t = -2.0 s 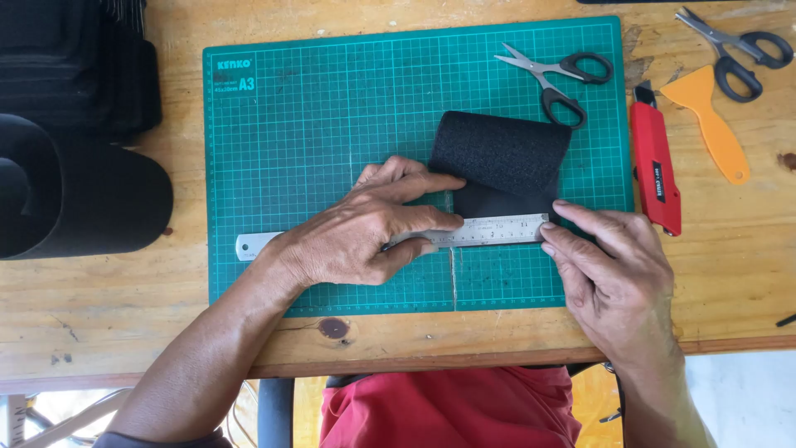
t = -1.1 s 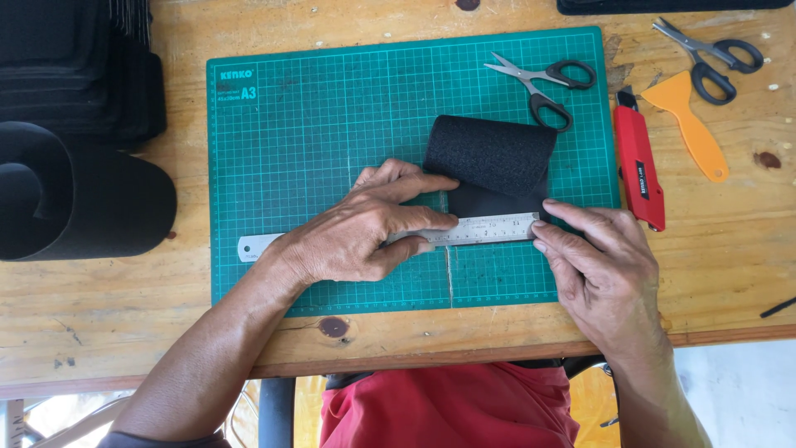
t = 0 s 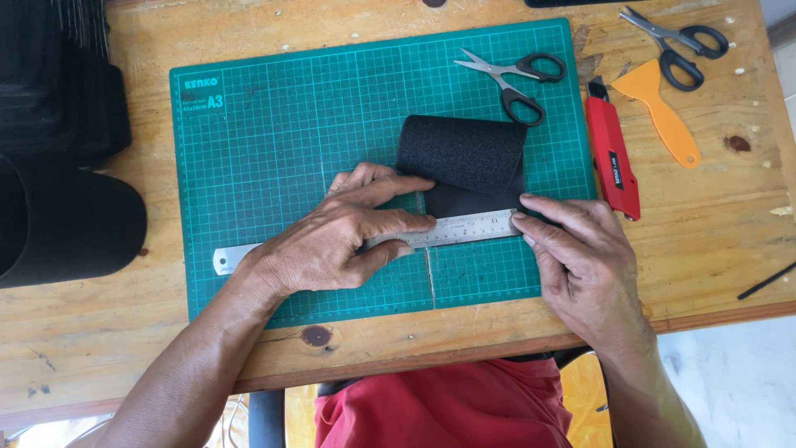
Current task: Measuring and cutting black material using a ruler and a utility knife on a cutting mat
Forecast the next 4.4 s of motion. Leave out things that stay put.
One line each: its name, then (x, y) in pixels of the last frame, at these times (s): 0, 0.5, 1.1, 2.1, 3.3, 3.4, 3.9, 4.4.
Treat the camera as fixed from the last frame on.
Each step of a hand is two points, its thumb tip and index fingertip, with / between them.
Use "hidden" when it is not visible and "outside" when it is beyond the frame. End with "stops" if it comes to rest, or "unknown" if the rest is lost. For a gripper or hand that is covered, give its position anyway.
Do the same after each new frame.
curled strip of black material: (464, 171) (464, 170) (464, 168) (465, 170) (465, 170) (466, 170) (466, 170) (495, 158)
left hand: (407, 249)/(434, 227) (409, 248)/(432, 227) (410, 248)/(431, 227) (410, 247)/(434, 230) (410, 248)/(432, 232) (409, 248)/(431, 232) (402, 251)/(437, 180) (460, 228)/(501, 226)
right hand: (529, 226)/(513, 216) (527, 226)/(511, 217) (525, 225)/(510, 214) (531, 224)/(514, 215) (520, 235)/(498, 225) (519, 235)/(499, 226) (523, 238)/(497, 227) (534, 241)/(498, 228)

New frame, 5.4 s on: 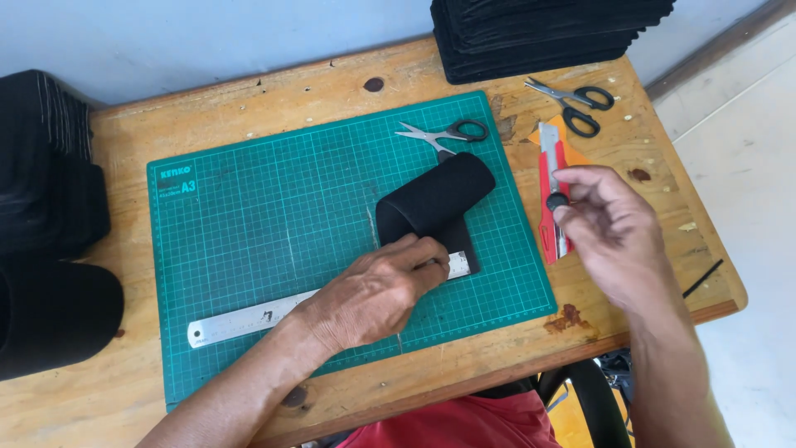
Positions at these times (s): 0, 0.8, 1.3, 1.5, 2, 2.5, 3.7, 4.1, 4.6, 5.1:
red utility knife: (553, 193) (594, 291) (551, 323) (533, 332) (527, 332) (513, 343) (514, 351) (516, 335) (514, 332) (505, 339)
left hand: (419, 276)/(444, 276) (427, 282)/(457, 274) (437, 284)/(460, 271) (433, 282)/(459, 270) (434, 282)/(458, 271) (439, 284)/(457, 271) (432, 284)/(456, 272) stops
right hand: (565, 219)/(555, 182) (590, 290)/(590, 243) (507, 299)/(512, 270) (491, 304)/(497, 277) (483, 303)/(490, 280) (476, 305)/(478, 281) (483, 316)/(478, 294) (481, 303)/(484, 281) (478, 302)/(482, 280) (476, 300)/(471, 281)

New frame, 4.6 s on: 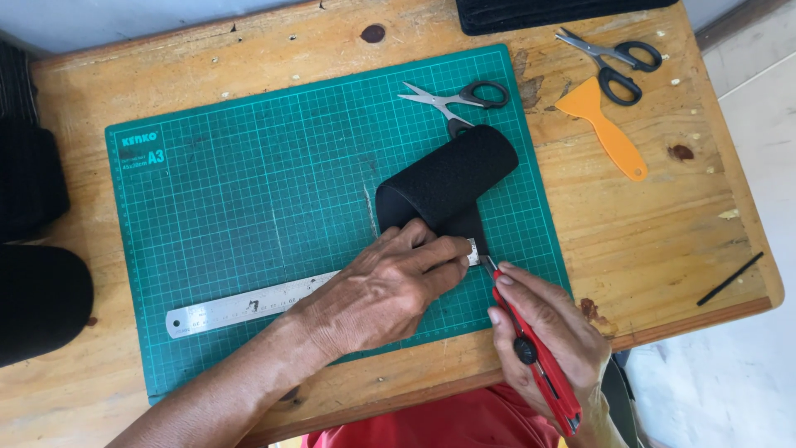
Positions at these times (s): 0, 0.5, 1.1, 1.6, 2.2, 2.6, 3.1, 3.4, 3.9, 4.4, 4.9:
red utility knife: (534, 345) (524, 353) (529, 357) (531, 346) (523, 351) (525, 356) (540, 357) (542, 356) (532, 338) (602, 270) (574, 242)
left hand: (436, 278)/(466, 265) (433, 279)/(465, 266) (434, 276)/(467, 264) (432, 277)/(465, 266) (436, 275)/(465, 265) (438, 276)/(466, 265) (435, 278)/(466, 267) (434, 274)/(468, 265) (439, 275)/(465, 266) (437, 273)/(464, 270) (434, 277)/(455, 240)
right hand: (492, 305)/(498, 281) (490, 303)/(486, 282) (495, 312)/(493, 292) (492, 304)/(498, 282) (488, 303)/(489, 282) (496, 308)/(486, 288) (501, 311)/(502, 290) (501, 307)/(503, 289) (491, 302)/(497, 277) (595, 250)/(586, 223) (536, 288)/(536, 264)

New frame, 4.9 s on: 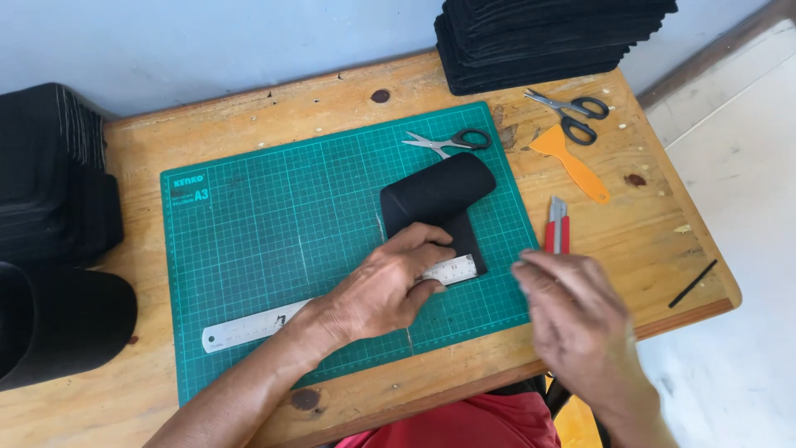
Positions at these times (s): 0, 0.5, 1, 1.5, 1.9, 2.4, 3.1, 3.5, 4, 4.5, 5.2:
steel ruler: (342, 302) (333, 307) (318, 288) (318, 272) (319, 262) (323, 256) (323, 240) (320, 239) (328, 234) stops
curled strip of black material: (437, 209) (427, 218) (429, 265) (453, 313) (454, 300) (452, 300) (440, 269) (442, 276) (444, 283) (446, 285) (449, 290)
left hand: (437, 286)/(454, 254) (427, 272)/(427, 270) (408, 251)/(409, 245) (408, 247)/(408, 231) (409, 234)/(407, 224) (395, 227)/(399, 218) (377, 229)/(388, 219) (365, 232)/(380, 212) (369, 237)/(380, 212) (365, 229)/(383, 212) (365, 230)/(384, 209)
right hand: (523, 288)/(521, 266) (481, 280)/(471, 266) (502, 341)/(486, 344) (514, 424)/(528, 410) (489, 231)/(484, 225) (435, 245)/(424, 206) (444, 267)/(432, 231) (433, 299)/(434, 233) (435, 303)/(459, 230) (433, 300)/(457, 232) (445, 291)/(456, 234)

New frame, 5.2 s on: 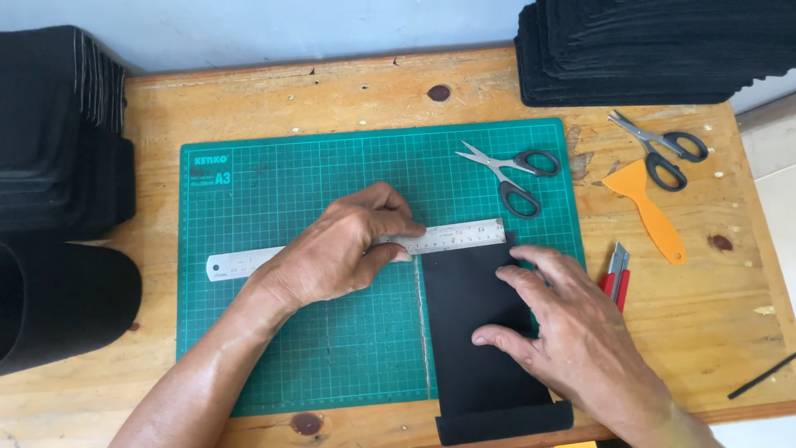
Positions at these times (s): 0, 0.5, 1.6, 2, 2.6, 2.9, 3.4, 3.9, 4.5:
right hand: (476, 336)/(499, 271) (476, 337)/(498, 243) (477, 338)/(496, 244) (476, 334)/(496, 240) (475, 334)/(495, 242) (475, 335)/(498, 245) (478, 334)/(496, 242) (478, 336)/(495, 244) (474, 334)/(489, 230)

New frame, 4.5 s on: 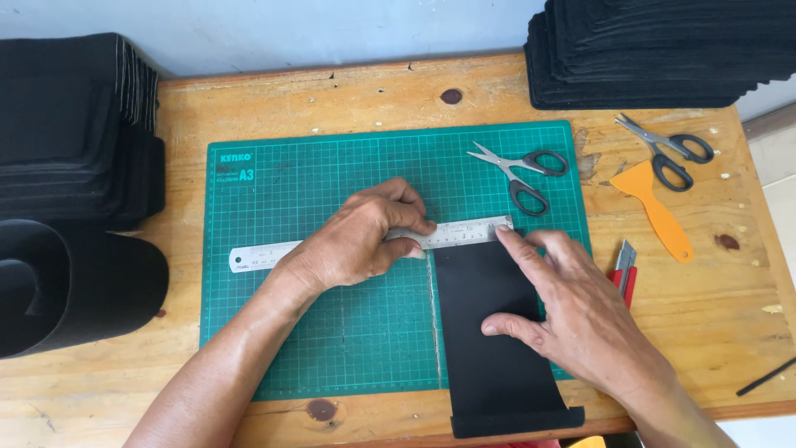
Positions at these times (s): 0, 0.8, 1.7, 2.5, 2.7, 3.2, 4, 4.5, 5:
curled strip of black material: (495, 330) (494, 331) (494, 330) (498, 333) (502, 339) (504, 346) (505, 340) (502, 341) (501, 330)
red utility knife: (619, 296) (619, 296) (619, 296) (619, 296) (619, 296) (619, 296) (622, 320) (650, 143) (569, 146)
black-handled scissors: (517, 171) (517, 171) (517, 171) (517, 171) (517, 171) (567, 160) (624, 147) stops
left hand: (417, 251)/(434, 228) (417, 251)/(434, 228) (417, 250)/(434, 230) (460, 245)/(489, 243) (459, 246)/(488, 246) (491, 261)/(483, 265) (488, 257)/(505, 244) (487, 257)/(501, 250) (499, 266)/(504, 241)
right hand: (483, 325)/(498, 225) (484, 320)/(494, 234) (483, 320)/(493, 235) (482, 317)/(491, 232) (505, 286)/(509, 232) (572, 184)/(582, 162) (653, 310)/(615, 296) (622, 169)/(609, 135) (544, 188)/(541, 123)

